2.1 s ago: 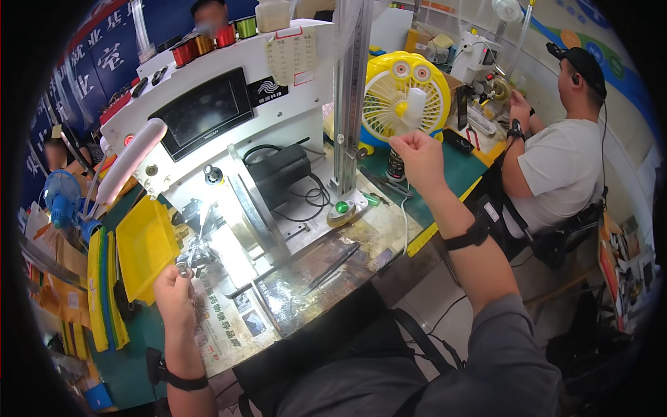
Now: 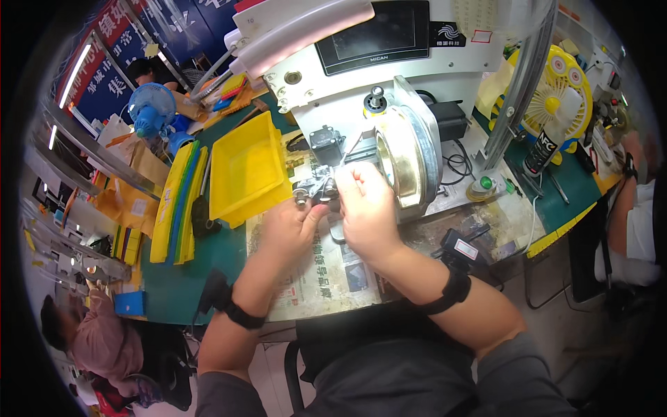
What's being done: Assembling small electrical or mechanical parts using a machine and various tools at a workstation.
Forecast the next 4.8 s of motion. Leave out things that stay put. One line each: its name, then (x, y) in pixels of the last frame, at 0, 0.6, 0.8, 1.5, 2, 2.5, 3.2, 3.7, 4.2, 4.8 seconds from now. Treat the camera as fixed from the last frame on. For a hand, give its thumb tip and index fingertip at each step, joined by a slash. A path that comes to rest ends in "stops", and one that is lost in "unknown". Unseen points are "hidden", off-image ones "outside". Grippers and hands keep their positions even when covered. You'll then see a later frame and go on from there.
left hand: (320, 212)/(311, 216) (320, 210)/(314, 210) (321, 206)/(312, 207) (292, 157)/(300, 159) (338, 165)/(353, 159) (336, 213)/(337, 210) (320, 203)/(312, 209) (327, 218)/(313, 208) (302, 228)/(297, 209) (324, 195)/(327, 191)
right hand: (339, 176)/(335, 179) (335, 172)/(337, 177) (333, 174)/(338, 176) (350, 183)/(343, 190) (358, 176)/(351, 189) (347, 189)/(341, 204) (337, 169)/(334, 175) (343, 180)/(339, 182) (350, 190)/(346, 196) (347, 188)/(339, 195)

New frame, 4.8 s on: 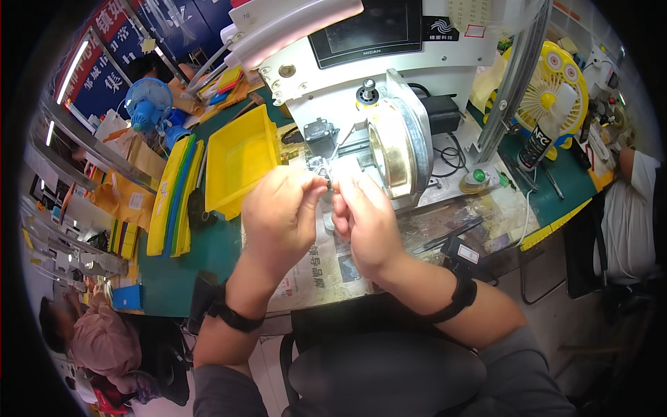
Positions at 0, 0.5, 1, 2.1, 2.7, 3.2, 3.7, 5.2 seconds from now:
metal tweezers: (333, 186) (337, 183) (340, 180) (380, 253) (423, 244) (430, 245) stops
left hand: (318, 187)/(320, 183) (352, 299)/(365, 290) (308, 158)/(314, 153) (338, 228)/(337, 227) (339, 232)/(338, 232) (332, 240)/(338, 230) (343, 231)/(347, 226) (279, 224)/(279, 224)
right hand: (340, 181)/(332, 187) (360, 271)/(359, 274) (341, 173)/(345, 183) (381, 244)/(368, 234) (401, 226)/(388, 215) (441, 232)/(442, 219) (472, 198)/(480, 160) (541, 56)/(544, 58)

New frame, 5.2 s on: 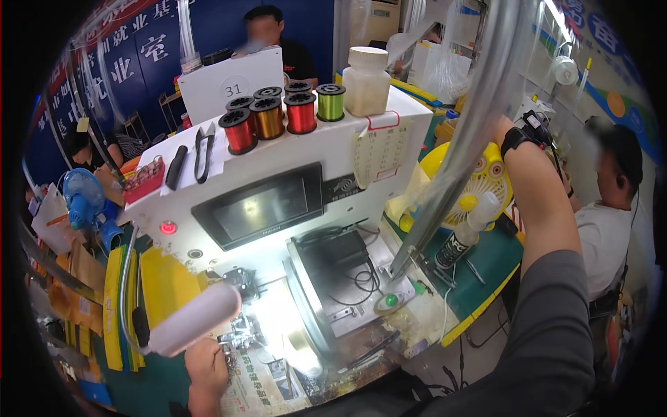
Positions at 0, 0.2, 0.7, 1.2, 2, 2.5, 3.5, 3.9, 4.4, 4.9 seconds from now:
metal tweezers: (356, 366) (356, 366) (356, 366) (356, 366) (356, 366) (356, 366) (356, 366) (356, 366) (346, 375) (265, 343)
left hand: (219, 352)/(219, 353) (219, 351)/(219, 352) (229, 354)/(229, 352) (227, 339)/(220, 324) (227, 341)/(222, 329) (230, 345)/(225, 337) (236, 351)/(232, 342) (212, 344)/(210, 332) (207, 330)/(215, 337) (218, 361)/(226, 359)
right hand: (463, 141)/(467, 140) (457, 134)/(460, 132) (509, 124)/(505, 120) (362, 326)/(364, 322) (359, 323)/(361, 318) (359, 324)/(361, 319) (359, 324)/(361, 320) (364, 339)/(364, 334) (348, 379)/(347, 372) (269, 347)/(263, 356)

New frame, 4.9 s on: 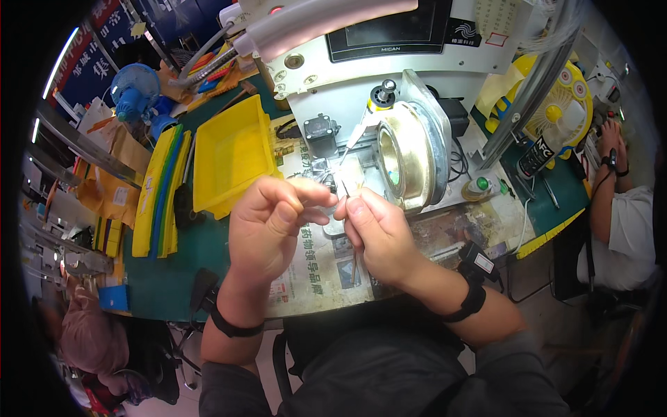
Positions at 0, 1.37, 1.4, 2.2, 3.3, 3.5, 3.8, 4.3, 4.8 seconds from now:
metal tweezers: (347, 196) (342, 185) (346, 193) (360, 231) (340, 176) (355, 218) (407, 239) (443, 250) (443, 250)
left hand: (287, 198)/(297, 201) (227, 199)/(237, 199) (219, 194)/(230, 191) (264, 181)/(269, 187) (315, 263)/(317, 263) (256, 198)/(255, 202) (237, 166)/(230, 161) (272, 188)/(265, 175) (264, 184)/(260, 174)
right hand: (351, 203)/(337, 218) (345, 192)/(337, 214) (350, 204)/(341, 225) (365, 240)/(354, 250) (344, 180)/(335, 205) (357, 223)/(352, 241) (404, 248)/(402, 235) (435, 326)/(436, 292) unknown

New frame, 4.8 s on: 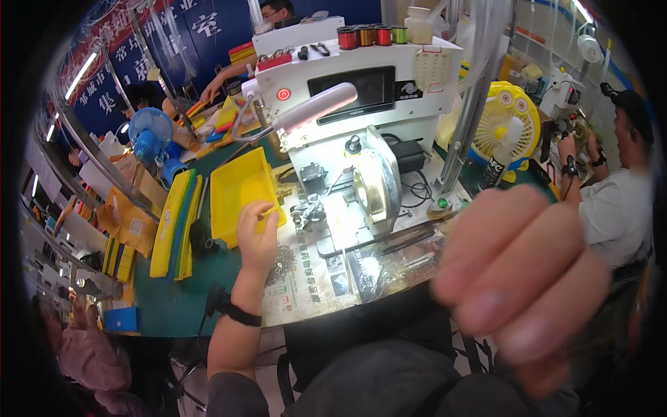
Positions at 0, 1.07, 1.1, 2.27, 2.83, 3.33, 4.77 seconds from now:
left hand: (274, 213)/(271, 205) (269, 215)/(264, 204) (266, 215)/(260, 204) (261, 214)/(256, 203) (256, 210)/(252, 199) (260, 207)/(255, 197) unknown
right hand: (551, 395)/(498, 336) (641, 202)/(625, 131) (642, 199)/(625, 127) (646, 215)/(637, 124) (622, 266)/(633, 179) (630, 267)/(644, 164) (614, 229)/(619, 111)

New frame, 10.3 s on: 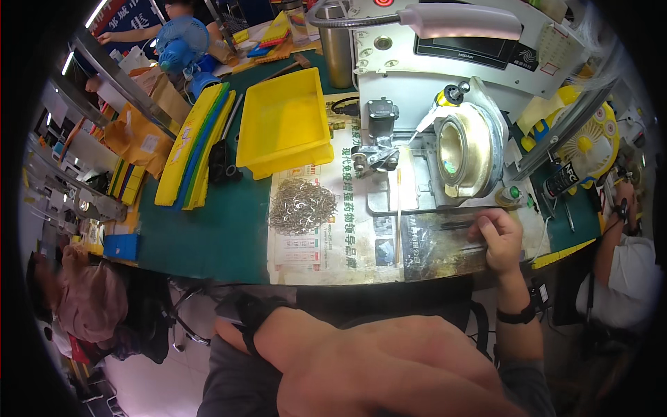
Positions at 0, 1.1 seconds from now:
left hand: outside (319, 188)/(312, 153)
right hand: (481, 219)/(476, 217) (422, 304)/(385, 275)

